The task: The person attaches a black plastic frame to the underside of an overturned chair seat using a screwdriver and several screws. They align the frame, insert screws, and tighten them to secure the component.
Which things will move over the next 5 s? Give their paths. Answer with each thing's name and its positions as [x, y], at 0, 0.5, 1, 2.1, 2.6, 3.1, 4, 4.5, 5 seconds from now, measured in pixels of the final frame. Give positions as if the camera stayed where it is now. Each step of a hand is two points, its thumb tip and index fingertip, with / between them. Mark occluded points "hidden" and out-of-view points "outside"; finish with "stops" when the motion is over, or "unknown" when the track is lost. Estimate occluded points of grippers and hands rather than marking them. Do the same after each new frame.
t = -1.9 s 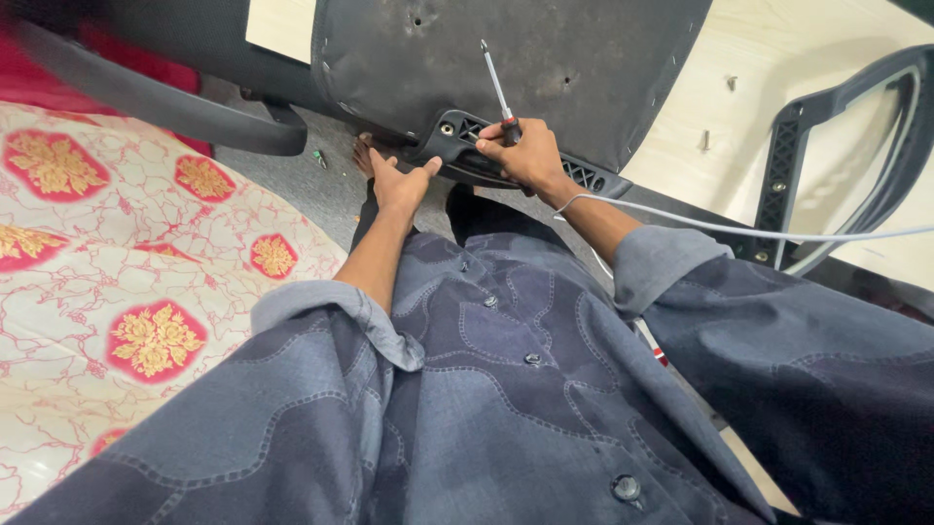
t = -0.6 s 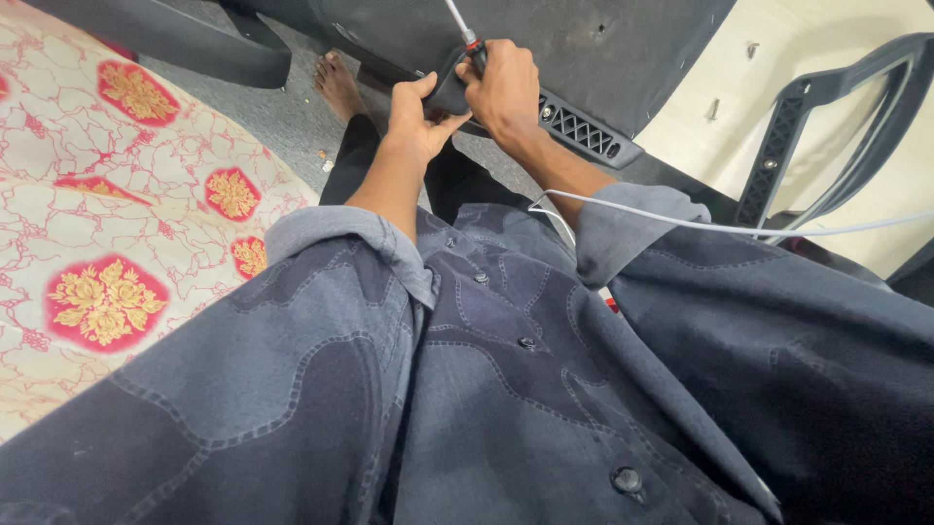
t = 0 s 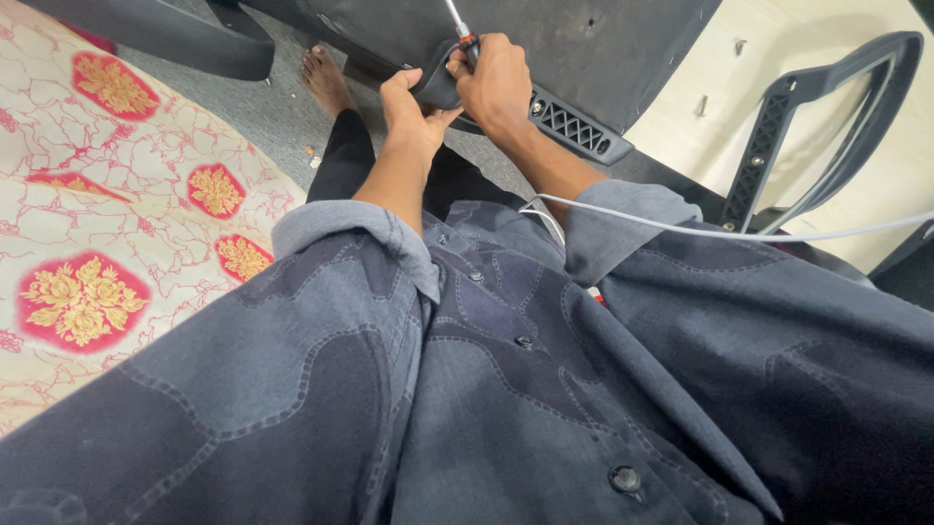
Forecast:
screwdriver with red and black handle: [463, 31] [472, 24] [475, 44] [469, 41] [485, 143] [491, 131] [496, 136] [484, 160] [481, 160]
black plastic armrest frame: [531, 114] [531, 111] [544, 113] [554, 126] [518, 112] [556, 131] [556, 131] [556, 131] [539, 257]
silver screw: [447, 68] [447, 68] [447, 68] [447, 68] [447, 68] [458, 79] [462, 92] stops
left hand: [415, 71]/[430, 74] [412, 68]/[429, 73] [415, 45]/[438, 65] [417, 40]/[435, 57] [418, 63]/[430, 98] [462, 88]/[479, 107] [477, 98]/[484, 102] [464, 115]/[472, 114] [445, 143]/[448, 134]
right hand: [452, 61]/[460, 61] [447, 58]/[461, 57] [448, 79]/[468, 55] [451, 73]/[471, 44] [486, 114]/[468, 129] [494, 116]/[488, 136] [489, 111]/[483, 128] [480, 149]/[501, 133] [511, 184]/[518, 173]

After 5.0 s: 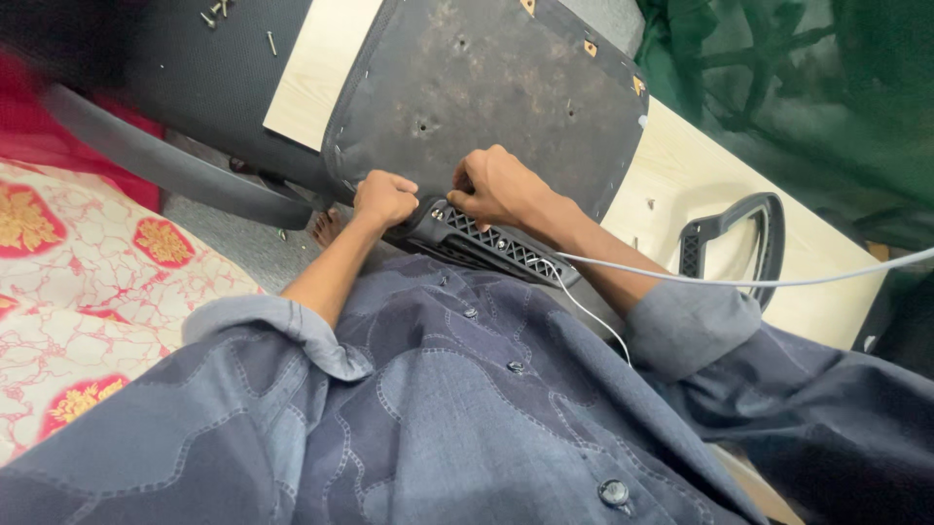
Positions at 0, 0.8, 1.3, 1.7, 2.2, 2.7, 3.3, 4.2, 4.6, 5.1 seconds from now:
screwdriver with red and black handle: [439, 201] [430, 184] [428, 180] [435, 183] [439, 160] [437, 175] [435, 180] [437, 176] hidden hidden
black plastic armrest frame: [483, 245] [497, 253] [506, 253] [503, 250] [502, 248] [499, 244] [502, 248] stops
silver screw: [436, 214] [418, 205] [410, 204] [407, 202] stops
left hand: [411, 198]/[415, 195] [429, 203]/[421, 186] [442, 202]/[431, 175] [433, 201]/[432, 184] [442, 191]/[433, 171] [434, 191]/[440, 169] [438, 193]/[444, 174] stops
right hand: [457, 195]/[464, 193] [433, 197]/[439, 186] [430, 178]/[457, 189] [445, 199]/[447, 186] [440, 178]/[463, 184] [441, 183]/[459, 173] [442, 190]/[455, 179] [439, 187]/[457, 175] [442, 172]/[465, 184] [436, 176]/[460, 198]

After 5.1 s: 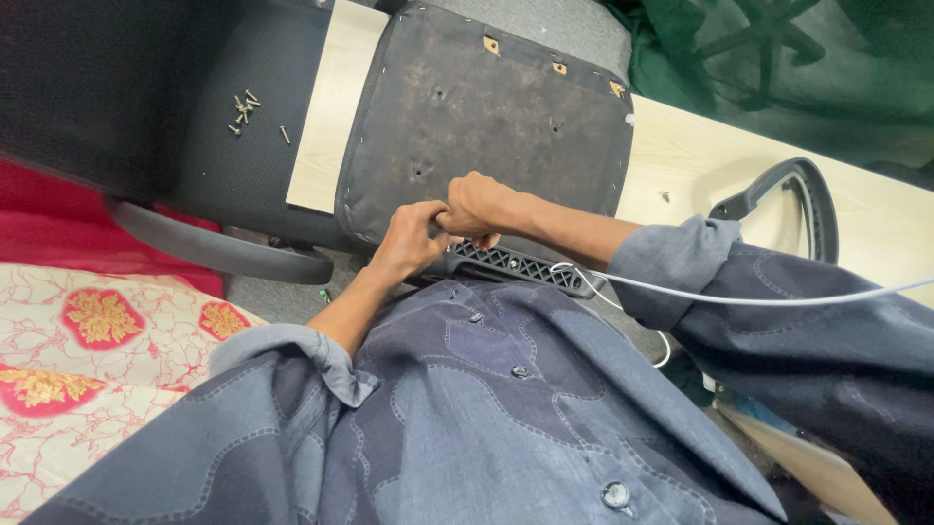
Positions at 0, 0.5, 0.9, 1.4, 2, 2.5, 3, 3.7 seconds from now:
screwdriver with red and black handle: hidden hidden hidden hidden hidden hidden [453, 226] [521, 236]
black plastic armrest frame: [501, 265] [503, 264] [503, 263] [504, 265] [502, 267] [504, 267] [503, 265] [513, 281]
left hand: [456, 235]/[451, 214] [453, 233]/[454, 213] [455, 234]/[453, 212] [461, 241]/[454, 215] [456, 236]/[457, 222] [463, 242]/[456, 220] [448, 237]/[455, 219] [465, 268]/[446, 259]
right hand: [445, 220]/[473, 234] [449, 224]/[472, 216] [452, 223]/[476, 221] [455, 226]/[478, 228] [459, 233]/[462, 223] [453, 226]/[480, 236] [467, 230]/[482, 228] [536, 229]/[553, 261]

